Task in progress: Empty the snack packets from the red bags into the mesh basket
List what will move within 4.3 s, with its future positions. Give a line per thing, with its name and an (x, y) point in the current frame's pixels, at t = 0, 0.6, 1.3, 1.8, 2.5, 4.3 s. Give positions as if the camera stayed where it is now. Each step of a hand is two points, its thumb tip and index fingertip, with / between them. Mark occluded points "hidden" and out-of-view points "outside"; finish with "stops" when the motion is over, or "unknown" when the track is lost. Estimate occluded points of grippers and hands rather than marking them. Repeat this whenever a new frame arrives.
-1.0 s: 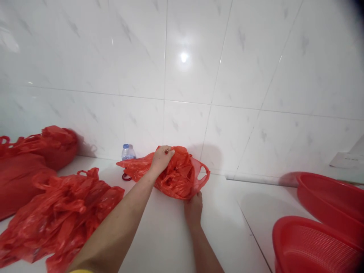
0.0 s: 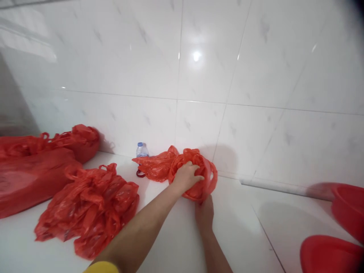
thin red plastic bag: hidden (191, 168) (168, 143) (161, 191) (175, 237) outside
left hand: (200, 175)/(199, 170) (194, 168)/(199, 168) (151, 119)/(150, 121) (149, 170)/(142, 173) (117, 216)/(124, 226) (164, 258)/(182, 245)
right hand: (199, 198)/(199, 189) (196, 197)/(198, 188) (199, 195)/(202, 190) (208, 205)/(216, 199) outside outside

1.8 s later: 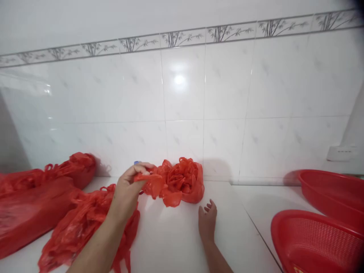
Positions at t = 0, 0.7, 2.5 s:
thin red plastic bag: (159, 188) (174, 226) outside
left hand: (150, 175)/(145, 177) (130, 211)/(134, 223) (168, 255)/(182, 242)
right hand: (202, 205)/(209, 199) (238, 246)/(235, 248) outside/(210, 271)

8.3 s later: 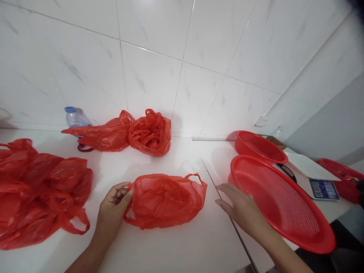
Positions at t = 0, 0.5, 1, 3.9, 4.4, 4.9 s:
thin red plastic bag: (166, 200) (166, 200) (162, 193) (158, 193) stops
left hand: (134, 189)/(131, 184) (140, 194)/(141, 188) (147, 212)/(154, 202) (134, 197)/(128, 186) (133, 199)/(126, 187) (132, 203)/(125, 190)
right hand: (220, 198)/(216, 186) (169, 198)/(167, 190) (213, 198)/(207, 189) (298, 207)/(322, 202) unknown

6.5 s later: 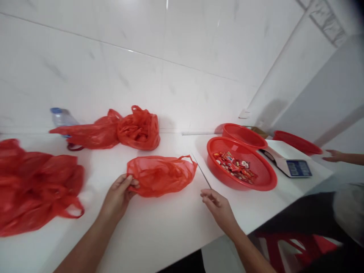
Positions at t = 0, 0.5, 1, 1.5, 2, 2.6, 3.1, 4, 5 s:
thin red plastic bag: (161, 175) (161, 183) (159, 186) (153, 180) (152, 177) (157, 178) (158, 179) (161, 170) (156, 181)
left hand: (134, 178)/(132, 180) (132, 186)/(131, 190) (124, 181)/(123, 189) (120, 177)/(124, 174) (125, 180)/(122, 170) (124, 179)/(123, 171) (120, 181)/(123, 172) (136, 175)/(134, 166) (146, 188)/(149, 180)
right hand: (203, 198)/(201, 193) (158, 180)/(165, 169) (158, 183)/(166, 171) (153, 179)/(161, 167) (152, 177)/(161, 165) (163, 173)/(165, 167) (157, 179)/(162, 169) (157, 174)/(158, 166) (159, 182)/(159, 175)

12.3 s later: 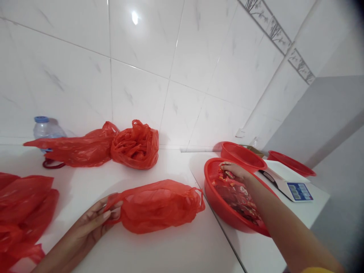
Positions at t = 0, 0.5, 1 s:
thin red plastic bag: (158, 206) (156, 205) (148, 204)
handful of snack packets: (226, 174) (171, 195) (159, 195)
left hand: (115, 211)/(115, 197) (117, 215)/(118, 193) (106, 211)/(108, 188)
right hand: (220, 168)/(221, 170) (173, 201)/(169, 203) (180, 183)/(176, 178)

